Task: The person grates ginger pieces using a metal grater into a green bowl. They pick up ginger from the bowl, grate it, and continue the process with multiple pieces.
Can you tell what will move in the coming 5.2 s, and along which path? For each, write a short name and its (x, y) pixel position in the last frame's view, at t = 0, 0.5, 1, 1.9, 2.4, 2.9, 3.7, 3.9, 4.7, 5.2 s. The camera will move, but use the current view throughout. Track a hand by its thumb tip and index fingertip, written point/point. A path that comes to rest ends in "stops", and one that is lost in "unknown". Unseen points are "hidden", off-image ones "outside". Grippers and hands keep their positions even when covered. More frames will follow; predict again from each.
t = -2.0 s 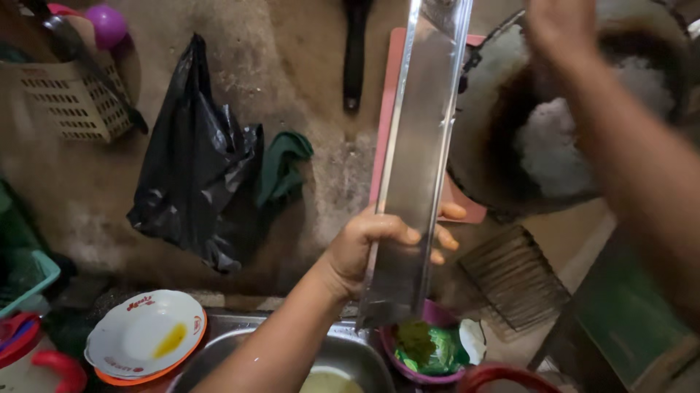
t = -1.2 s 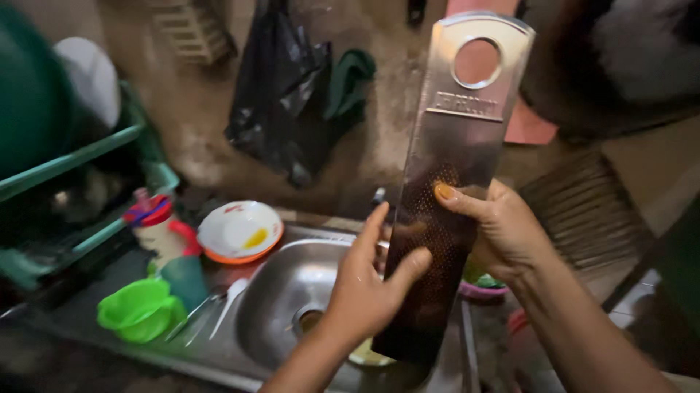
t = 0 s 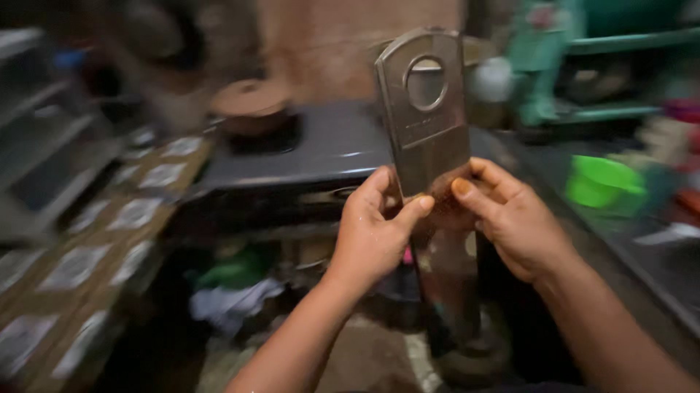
flat metal grater: (435, 194) (156, 274) outside outside outside outside hidden hidden hidden hidden
left hand: (429, 200)/(426, 180) (148, 275)/(137, 268) outside unknown
right hand: (457, 185)/(448, 170) (180, 296)/(175, 212) outside outside outside outside outside outside outside outside

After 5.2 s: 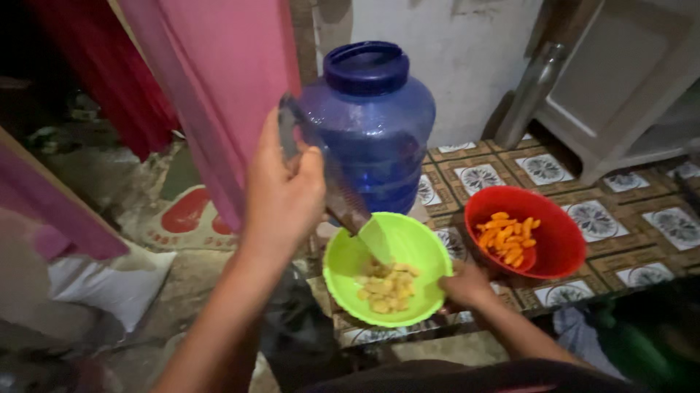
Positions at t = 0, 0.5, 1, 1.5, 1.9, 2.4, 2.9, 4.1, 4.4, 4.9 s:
flat metal grater: (339, 191) (378, 194) (401, 191) (393, 184) (395, 186) (398, 190) (371, 192) (366, 203) (354, 208) (356, 207)
green plastic bowl: (387, 270) (432, 260) (453, 257) (439, 242) stops
peeled ginger piece: hidden hidden hidden hidden hidden hidden hidden (438, 250) (415, 249) (408, 253)
left hand: (312, 149)/(297, 101) (358, 157)/(344, 110) (377, 156)/(357, 107) (371, 136)/(360, 79) (380, 135)/(364, 81) (389, 156)/(367, 91) (364, 155)/(356, 89) (360, 121)/(339, 127) (317, 122)/(318, 129) (306, 126)/(324, 134)
right hand: (441, 280)/(439, 268) (483, 273)/(478, 256) (493, 269)/(501, 264) (402, 286)/(401, 261) (455, 277)/(445, 252) (425, 292)/(419, 267) (395, 276)/(390, 261) (440, 260)/(439, 248) (420, 238)/(413, 236) (408, 247)/(405, 247)

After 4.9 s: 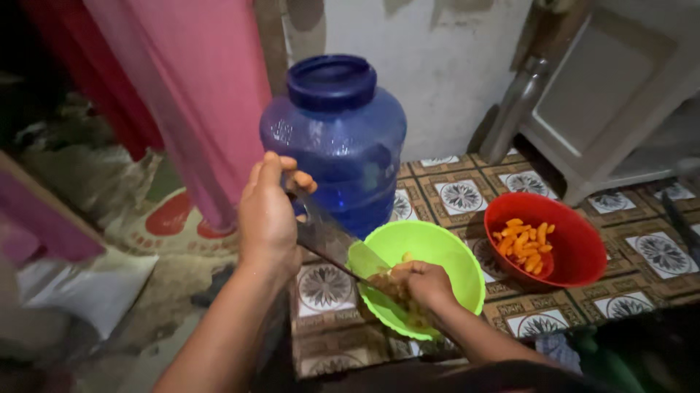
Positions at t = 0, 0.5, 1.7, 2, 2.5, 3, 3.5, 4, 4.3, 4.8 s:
flat metal grater: (334, 242) (333, 241) (320, 250) (301, 258) (297, 258) (294, 255) (294, 259) (289, 260) (291, 257) (316, 249)
peeled ginger piece: (395, 277) (407, 267) (440, 257) (418, 284) (421, 274) (414, 282) (391, 273) (362, 286) (354, 274) (392, 281)
left hand: (272, 155)/(294, 162) (282, 169)/(293, 169) (280, 185)/(269, 176) (263, 178)/(256, 174) (271, 187)/(255, 171) (271, 180)/(263, 160) (264, 185)/(258, 168) (248, 198)/(248, 178) (253, 199)/(255, 180) (282, 192)/(283, 174)
right hand: (394, 270)/(391, 271) (399, 262)/(397, 265) (436, 255)/(440, 250) (420, 286)/(421, 280) (419, 272)/(423, 265) (411, 279)/(415, 272) (389, 271)/(389, 264) (360, 270)/(360, 279) (355, 268)/(356, 274) (391, 279)/(395, 278)

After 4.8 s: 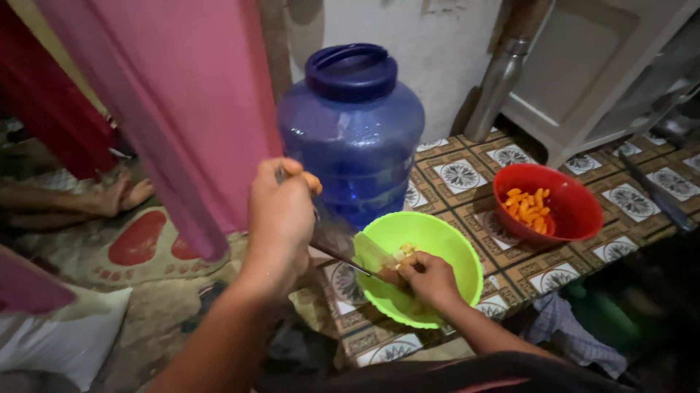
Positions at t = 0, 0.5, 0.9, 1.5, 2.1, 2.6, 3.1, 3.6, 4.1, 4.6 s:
flat metal grater: (339, 240) (389, 204) (383, 193) (385, 185) (379, 188) (380, 184) (382, 184) (380, 186) (384, 185) (393, 192)
peeled ginger piece: (402, 269) (421, 242) (412, 229) (414, 224) (407, 218) (407, 216) (405, 212) (404, 218) (411, 225) (413, 229)
left hand: (303, 185)/(301, 168) (361, 149)/(351, 136) (341, 135)/(340, 128) (354, 117)/(358, 121) (336, 116)/(339, 112) (340, 120)/(346, 116) (342, 118)/(344, 114) (340, 121)/(345, 118) (343, 106)/(334, 97) (354, 83)/(364, 94)
right hand: (402, 267)/(405, 266) (421, 244)/(421, 248) (408, 231)/(409, 235) (415, 230)/(412, 230) (405, 214)/(402, 218) (414, 216)/(404, 217) (406, 210)/(401, 215) (406, 212)/(401, 216) (411, 224)/(411, 225) (413, 226)/(409, 225)

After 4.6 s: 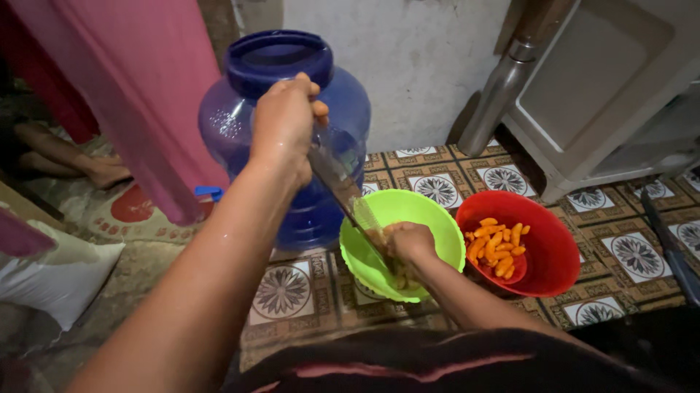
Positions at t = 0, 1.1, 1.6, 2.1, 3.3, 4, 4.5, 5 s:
flat metal grater: (346, 196) (345, 188) (337, 190) (324, 195) (343, 197) (340, 199) stops
peeled ginger piece: (387, 237) (373, 214) (366, 211) (363, 207) (395, 223) (374, 213) (373, 218) (397, 231)
left hand: (305, 73)/(319, 86) (301, 83)/(312, 91) (288, 101)/(295, 100) (260, 131)/(264, 126) (293, 128)/(304, 119) stops
right hand: (388, 234)/(383, 232) (374, 214)/(369, 216) (368, 216)/(364, 219) (365, 214)/(361, 213) (387, 220)/(390, 223) (376, 214)/(372, 215) (375, 214)/(371, 218) (393, 234)/(390, 233)

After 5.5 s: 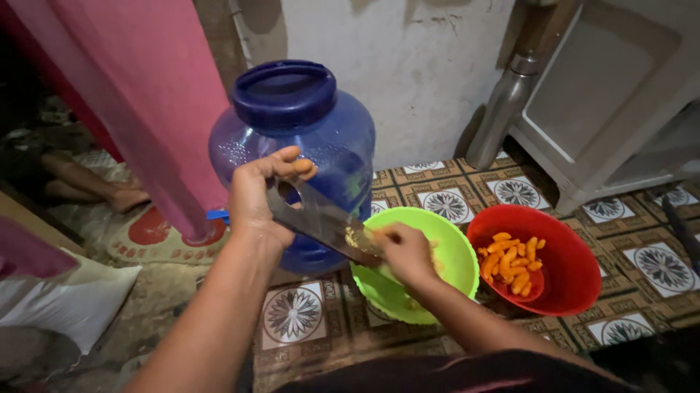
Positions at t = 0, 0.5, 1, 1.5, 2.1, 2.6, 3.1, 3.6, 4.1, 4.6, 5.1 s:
peeled ginger piece: (377, 238) (384, 242) (391, 248) (394, 250) (396, 251) (395, 251) (396, 251) (389, 248) (397, 257) (398, 261) (398, 255)
right hand: (378, 239)/(376, 239) (382, 241)/(383, 243) (387, 245)/(387, 246) (388, 245)/(389, 246) (393, 249)/(391, 250) (393, 246)/(392, 249) (395, 254)/(396, 254) (389, 247)/(388, 249) (393, 254)/(395, 253) (393, 256)/(398, 260) (393, 253)/(395, 254)

